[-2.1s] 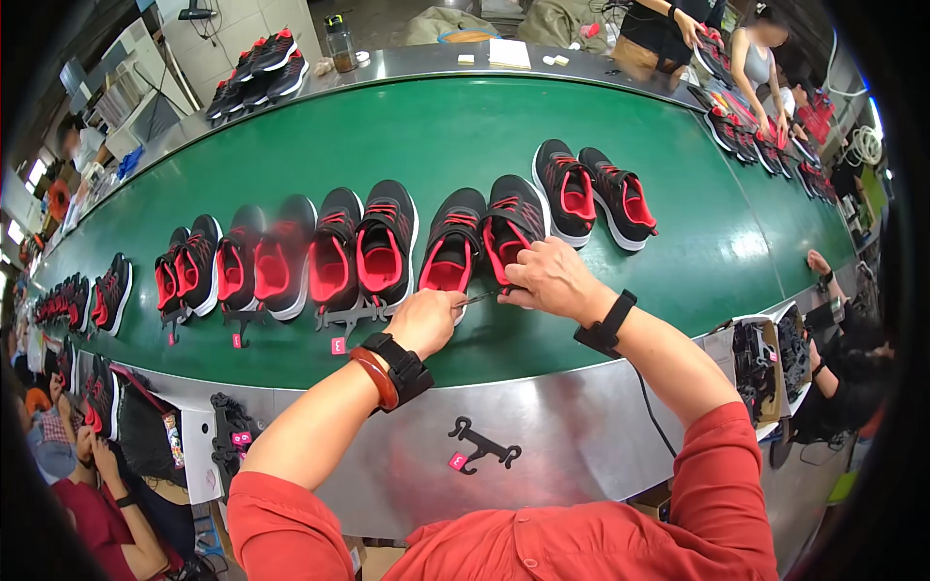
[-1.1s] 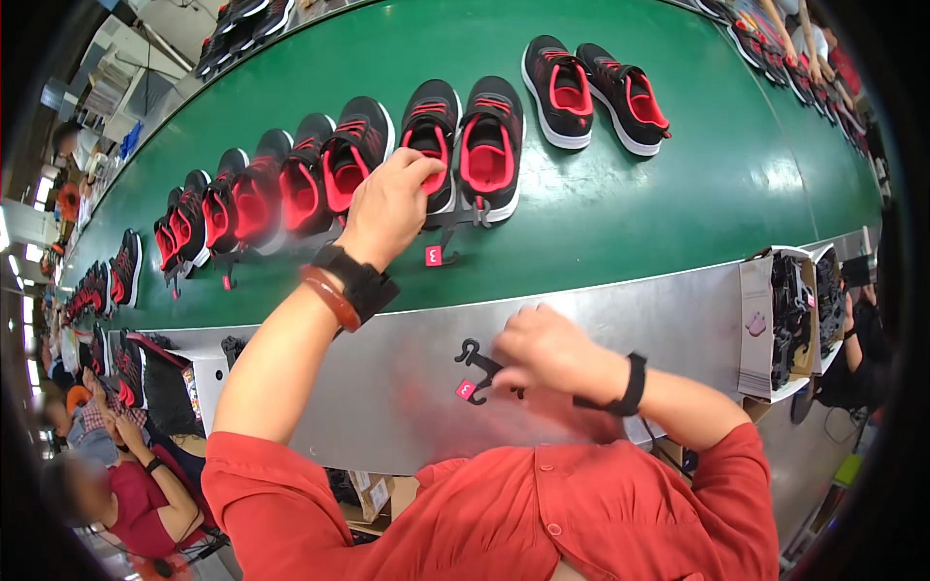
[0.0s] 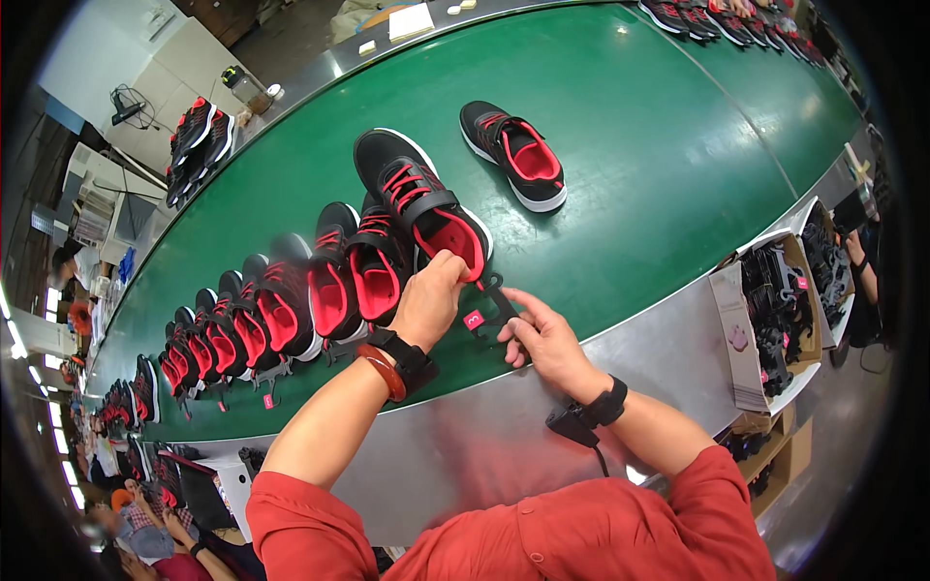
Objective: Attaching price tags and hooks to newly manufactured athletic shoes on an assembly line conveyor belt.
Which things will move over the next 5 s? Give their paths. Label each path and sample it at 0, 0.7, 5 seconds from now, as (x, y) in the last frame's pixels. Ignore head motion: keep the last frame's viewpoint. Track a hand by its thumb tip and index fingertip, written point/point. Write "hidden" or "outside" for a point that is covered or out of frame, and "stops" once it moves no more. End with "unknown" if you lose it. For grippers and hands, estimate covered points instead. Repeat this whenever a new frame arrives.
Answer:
black and red sneaker: (421, 203) (411, 235) (397, 335)
black and red sneaker: (513, 154) (479, 167) (493, 315)
black hook with pink tag: (494, 308) (469, 291) (381, 348)
left hand: (462, 281)/(463, 273) (447, 310)/(466, 283) (464, 439)/(456, 405)
right hand: (511, 322)/(501, 294) (522, 226)/(511, 207) unknown

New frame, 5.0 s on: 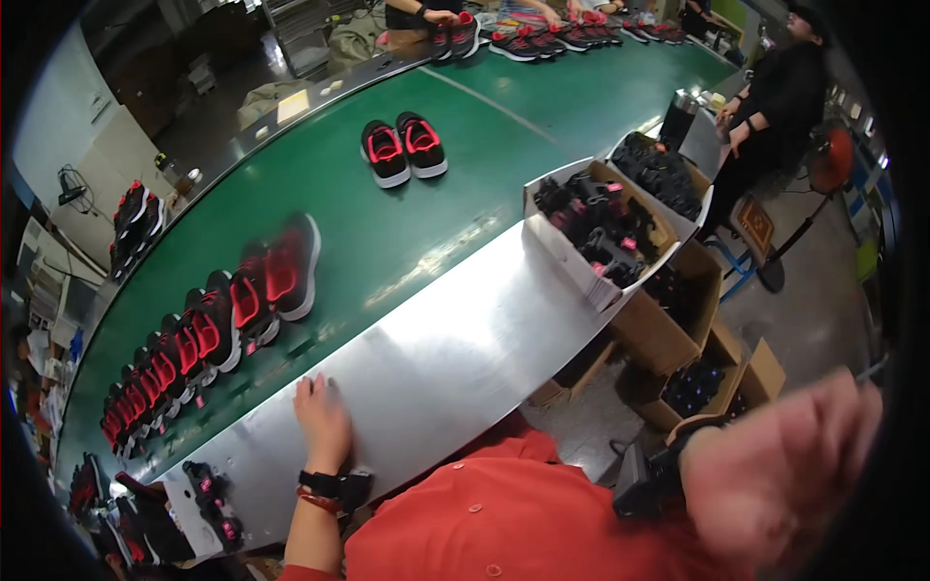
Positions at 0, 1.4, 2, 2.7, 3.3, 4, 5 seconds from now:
black and red sneaker: (384, 153) (384, 153) (384, 153) (384, 153) (384, 153) (384, 153) (296, 179)
black hook with pink tag: hidden hidden (576, 181) (413, 361) (405, 379) (400, 314) (365, 281)
black hook with pink tag: hidden hidden (573, 182) (414, 362) (405, 380) (432, 362) (432, 362)
black hook with pink tag: hidden hidden (574, 182) (414, 362) (405, 381) (433, 362) (433, 362)
left hand: (337, 407)/(321, 376) (332, 398)/(314, 374) (345, 384)/(329, 360) (379, 367)/(385, 359) (382, 367)/(384, 356) (339, 220)/(337, 191) (333, 258)/(338, 252)

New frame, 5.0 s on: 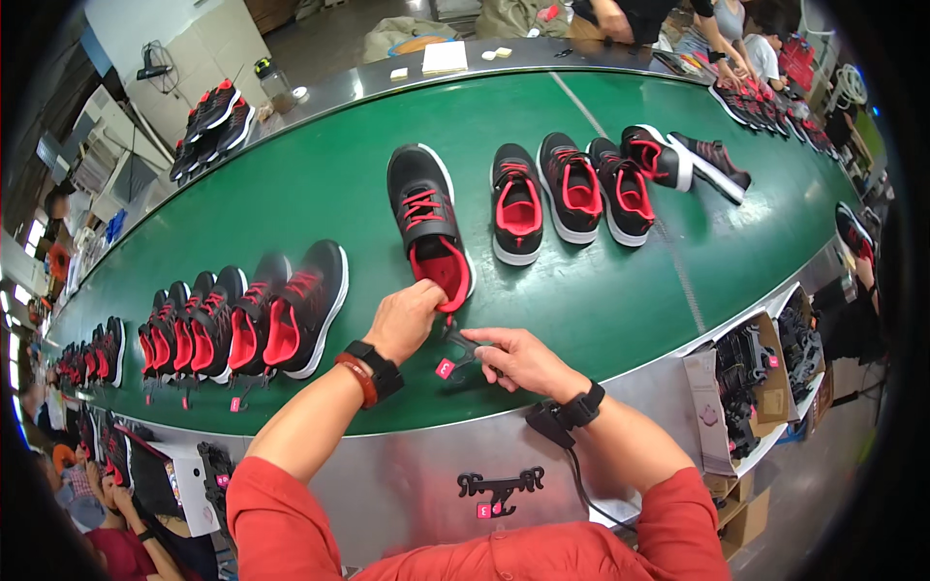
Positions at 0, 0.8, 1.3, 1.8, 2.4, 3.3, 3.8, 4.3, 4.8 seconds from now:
black and red sneaker: (429, 225) (417, 257) (411, 256) (404, 258) (346, 263) (342, 240) (334, 254) (295, 295) (295, 295)
black and red sneaker: (516, 203) (504, 217) (493, 232) (475, 237) (335, 308) stops
black and red sneaker: (570, 186) (570, 186) (570, 186) (570, 186) (502, 190) (487, 250) (478, 272) (478, 272) (424, 288)
black and red sneaker: (620, 190) (620, 190) (620, 190) (620, 190) (559, 190) (539, 253) (523, 270) stops
black hook with pink tag: (465, 356) (457, 302) (455, 307) (441, 319) hidden hidden hidden (301, 375) (301, 375)
black hook with pink tag: (500, 487) (500, 487) (500, 487) (500, 487) (500, 487) (500, 487) (491, 496) (482, 506) (510, 411)
left hand: (433, 306)/(442, 300) (427, 323)/(446, 304) (430, 322)/(440, 309) (408, 334)/(427, 319) (354, 344)/(372, 330) (337, 336)/(351, 316) (400, 341)/(420, 309) (452, 343)/(465, 321) (439, 384)/(442, 376)
right hand: (481, 349)/(463, 335) (502, 275)/(509, 254) (483, 307)/(492, 289) (464, 313)/(466, 295) (529, 231)/(539, 192) (490, 308)/(497, 294) (462, 499)/(468, 478) (496, 508)/(502, 499) (528, 429)/(520, 404)

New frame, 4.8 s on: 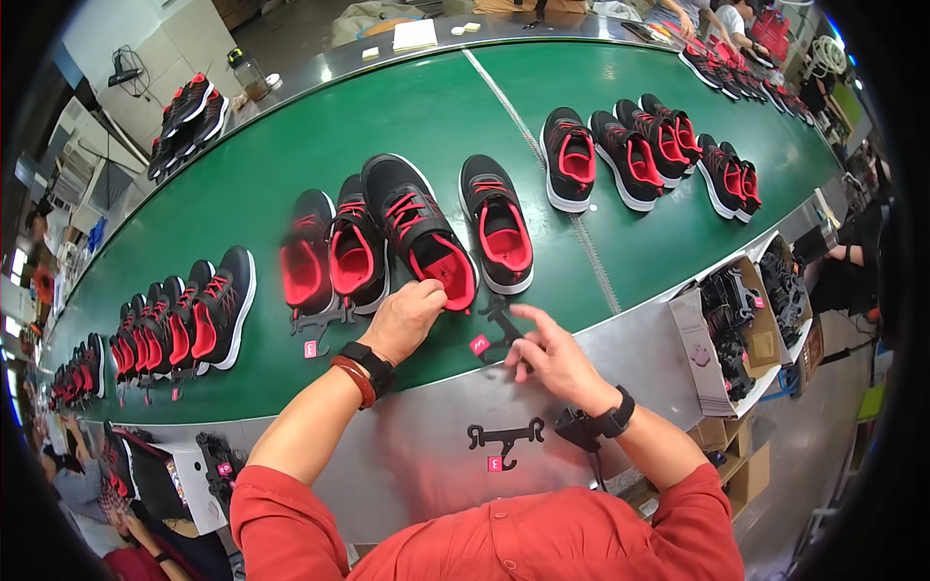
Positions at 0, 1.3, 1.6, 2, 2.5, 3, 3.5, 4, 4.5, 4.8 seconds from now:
black and red sneaker: (418, 229) (416, 236) (409, 236) (401, 238) (392, 242) (384, 247) (396, 251) (380, 246) stops
black and red sneaker: (497, 222) (480, 226) (476, 225) (466, 218) (469, 214) (453, 216) (458, 223) (442, 233) (446, 236) (452, 226)
black hook with pink tag: (501, 328) (457, 308) (448, 300) (442, 302) (435, 301) (425, 312) (456, 351) (421, 319) (407, 327) (407, 327)
black hook with pink tag: (506, 439) (506, 439) (506, 439) (506, 439) (506, 439) (506, 439) (506, 439) (506, 439) (542, 437) (544, 429)
left hand: (437, 311)/(439, 302) (444, 316)/(437, 302) (420, 314)/(435, 295) (414, 313)/(428, 299) (407, 312)/(414, 305) (404, 327)/(416, 308) (425, 366)/(435, 337) (393, 328)/(400, 308) (365, 332)/(382, 289) (449, 281)/(470, 251)
right hand: (519, 344)/(510, 323) (508, 278)/(505, 253) (494, 296)/(496, 274) (486, 297)/(491, 277) (479, 300)/(471, 280) (460, 292)/(457, 280) (484, 315)/(479, 307) (491, 337)/(471, 291) (553, 443)/(544, 404) (554, 433)/(554, 418)

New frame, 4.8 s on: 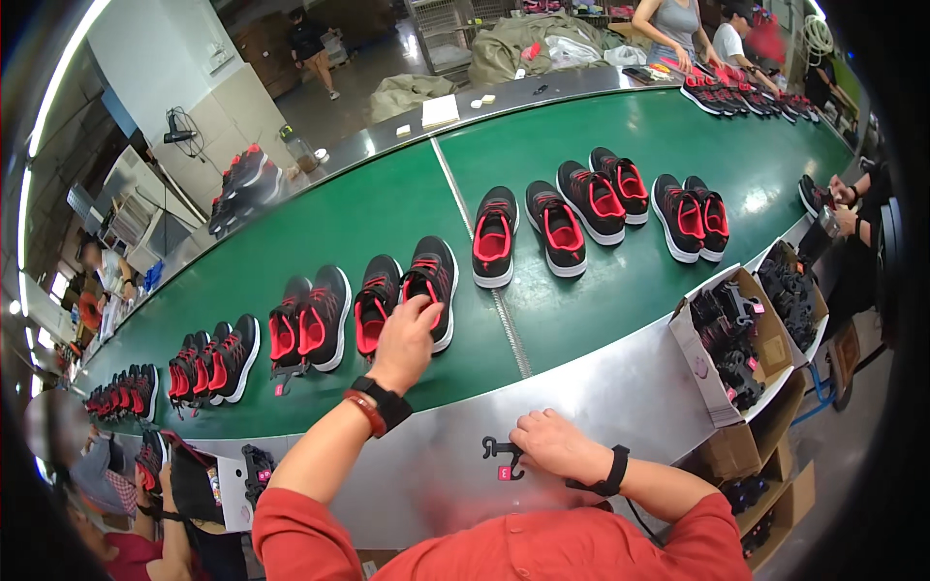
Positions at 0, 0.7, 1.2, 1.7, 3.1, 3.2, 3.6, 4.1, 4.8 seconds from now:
black and red sneaker: (494, 237) (484, 237) (466, 258) (466, 257) (473, 269) (474, 270) (471, 270) (477, 274) (485, 293)
black and red sneaker: (555, 228) (555, 228) (555, 228) (555, 228) (541, 238) (541, 243) (527, 245) (529, 261) (532, 280)
black hook with pink tag: (510, 452) (541, 380) (528, 340) (526, 329) (504, 301) (506, 305) (506, 305) (517, 323) (523, 340)
left hand: (424, 328)/(437, 304) (486, 303)/(494, 299) (492, 329)/(496, 322) (492, 321)/(496, 315) (484, 326)/(496, 305) (485, 326)/(496, 308) (489, 326)/(495, 313) (495, 339)/(508, 321) (546, 413)/(537, 376)
right hand: (525, 458)/(523, 444) (548, 398)/(546, 381) (537, 355)/(528, 336) (534, 347)/(526, 331) (555, 282)/(554, 270) (546, 290)/(548, 277) (530, 306)/(534, 291) (539, 318)/(533, 299) (581, 375)/(578, 366)

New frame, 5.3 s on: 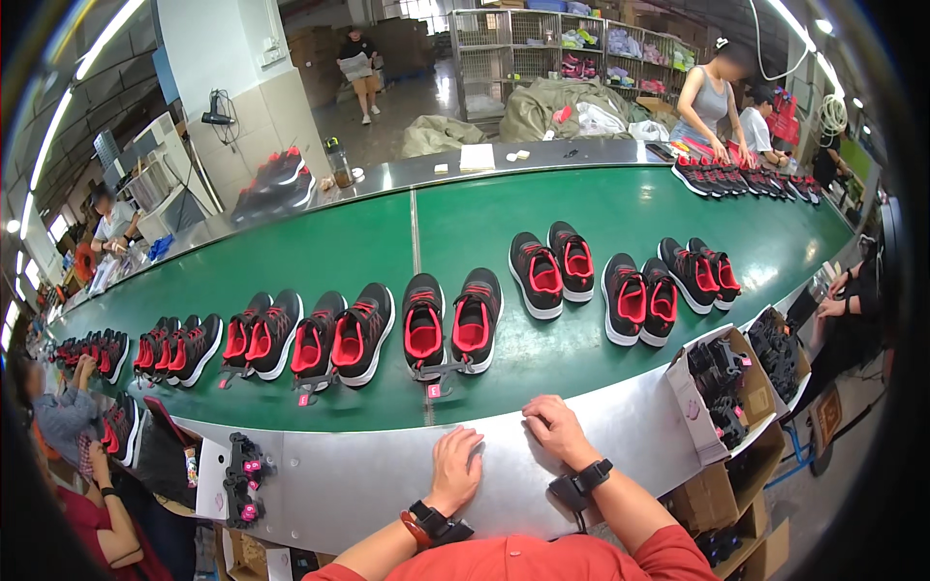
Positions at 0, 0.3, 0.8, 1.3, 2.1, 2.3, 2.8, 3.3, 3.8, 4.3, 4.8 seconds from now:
stack of black plastic hooks: hidden hidden hidden (732, 356) (722, 352) (715, 348) (721, 352) (757, 324) (551, 478) (559, 472) (558, 448)
left hand: (479, 458)/(480, 436) (486, 455)/(492, 444) (491, 453)/(497, 446) (464, 444)/(474, 440) (469, 448)/(474, 440) (470, 450)/(475, 442) (491, 455)/(498, 450) (504, 454)/(509, 448) (550, 502)/(545, 423) (547, 494)/(554, 442) (542, 479)/(509, 425)
right hand: (531, 419)/(529, 415) (539, 414)/(537, 411) (544, 412)/(542, 411) (544, 412)/(542, 408) (725, 349)/(751, 354) (719, 347)/(731, 359) (731, 336)/(733, 336) (769, 309)/(764, 303) (566, 492)/(554, 454) (571, 491)/(571, 428) (570, 473)/(581, 412)

